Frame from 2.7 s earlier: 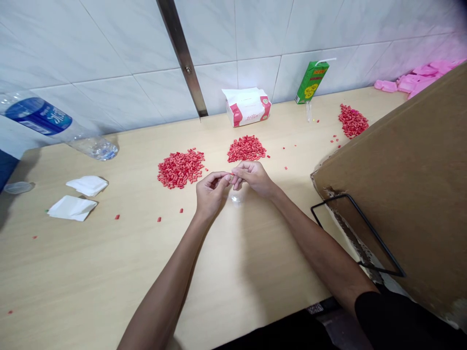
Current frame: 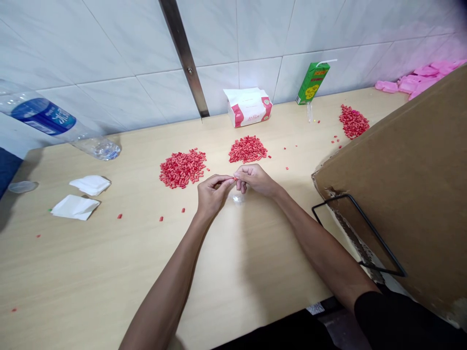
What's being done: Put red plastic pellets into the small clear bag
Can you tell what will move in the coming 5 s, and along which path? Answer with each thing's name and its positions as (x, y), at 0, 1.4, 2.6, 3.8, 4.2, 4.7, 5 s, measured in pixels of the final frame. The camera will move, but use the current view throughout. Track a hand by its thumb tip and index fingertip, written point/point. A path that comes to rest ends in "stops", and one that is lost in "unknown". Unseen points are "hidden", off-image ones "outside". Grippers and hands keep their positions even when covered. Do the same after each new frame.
left hand: (233, 180)/(233, 179) (195, 168)/(189, 165) (234, 194)/(231, 198) (228, 178)/(227, 172) (230, 179)/(231, 173) (233, 179)/(232, 172) (235, 180)/(234, 173)
right hand: (232, 175)/(237, 183) (246, 164)/(246, 160) (254, 155)/(254, 156) (238, 176)/(238, 173) (239, 175)/(232, 173) (236, 167)/(240, 182) (235, 169)/(242, 185)

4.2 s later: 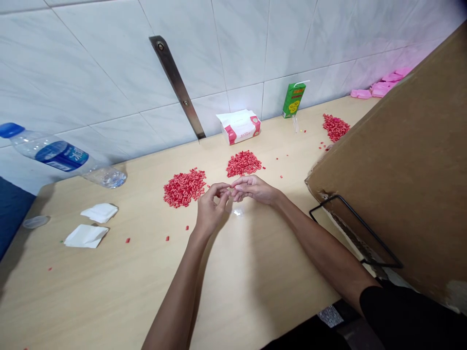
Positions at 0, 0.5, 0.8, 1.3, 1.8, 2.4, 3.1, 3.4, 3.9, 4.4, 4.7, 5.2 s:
left hand: (229, 193)/(230, 187) (233, 193)/(230, 186) (234, 193)/(233, 187) (237, 195)/(234, 187) (238, 195)/(237, 194) (238, 194)/(236, 192) (234, 194)/(232, 193) (235, 194)/(232, 186) (228, 192)/(230, 193) (228, 194)/(230, 195) stops
right hand: (237, 188)/(231, 187) (233, 181)/(239, 194) (233, 183)/(241, 197) (232, 186)/(240, 198) (234, 188)/(242, 198) (233, 187)/(240, 196) (233, 190)/(235, 195) (233, 188)/(235, 194) (232, 188)/(236, 191) (232, 190)/(235, 192) stops

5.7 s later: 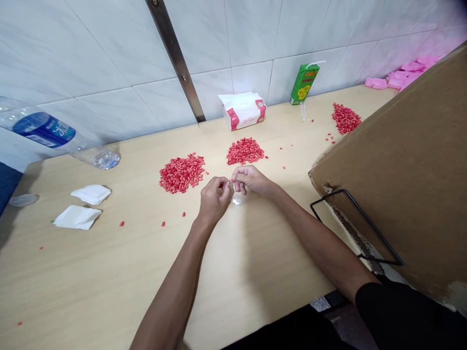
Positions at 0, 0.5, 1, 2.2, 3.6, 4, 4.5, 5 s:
left hand: (227, 184)/(228, 186) (227, 184)/(229, 186) (228, 184)/(229, 187) (231, 183)/(231, 182) (201, 174)/(198, 169) (218, 182)/(220, 184) (225, 194)/(228, 189) (225, 183)/(225, 181)
right hand: (232, 180)/(233, 182) (231, 180)/(233, 182) (231, 180)/(233, 183) (230, 182)/(234, 185) (250, 160)/(250, 163) (238, 167)/(241, 164) (242, 164)/(241, 164) (243, 163)/(242, 164)

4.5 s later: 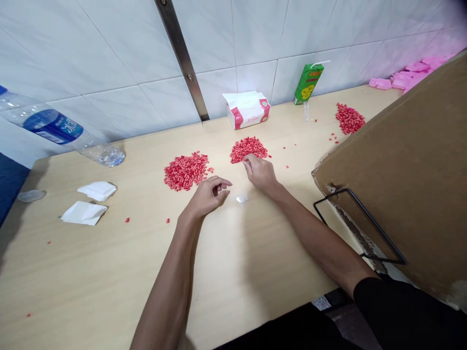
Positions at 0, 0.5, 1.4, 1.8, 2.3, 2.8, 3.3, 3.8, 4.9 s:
left hand: (229, 192)/(232, 187) (229, 181)/(229, 180) (233, 182)/(228, 174) (238, 202)/(238, 197) (237, 200)/(237, 202) (239, 202)/(239, 203) (241, 193)/(237, 199) (241, 194)/(237, 201) (231, 174)/(231, 173)
right hand: (245, 162)/(244, 162) (246, 161)/(245, 162) (247, 161)/(246, 162) (248, 161)/(247, 161) (248, 161)/(248, 160) (249, 160)/(248, 160) (249, 160)/(248, 160) (249, 159)/(248, 161) (240, 177)/(234, 176)

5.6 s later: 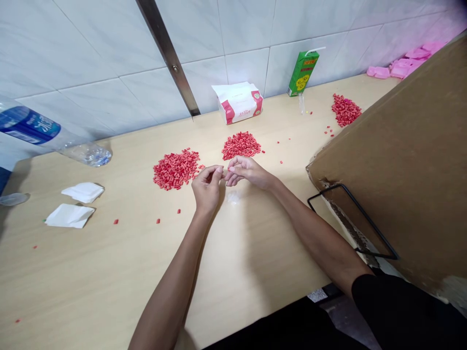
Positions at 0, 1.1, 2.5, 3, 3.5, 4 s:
left hand: (221, 168)/(223, 169) (225, 171)/(223, 164) (185, 169)/(182, 166) (197, 169)/(198, 169) (220, 168)/(218, 161) (214, 168)/(217, 165)
right hand: (226, 169)/(229, 170) (224, 168)/(227, 170) (245, 156)/(245, 151) (243, 154)/(241, 156) (220, 156)/(225, 159) (213, 158)/(220, 168)

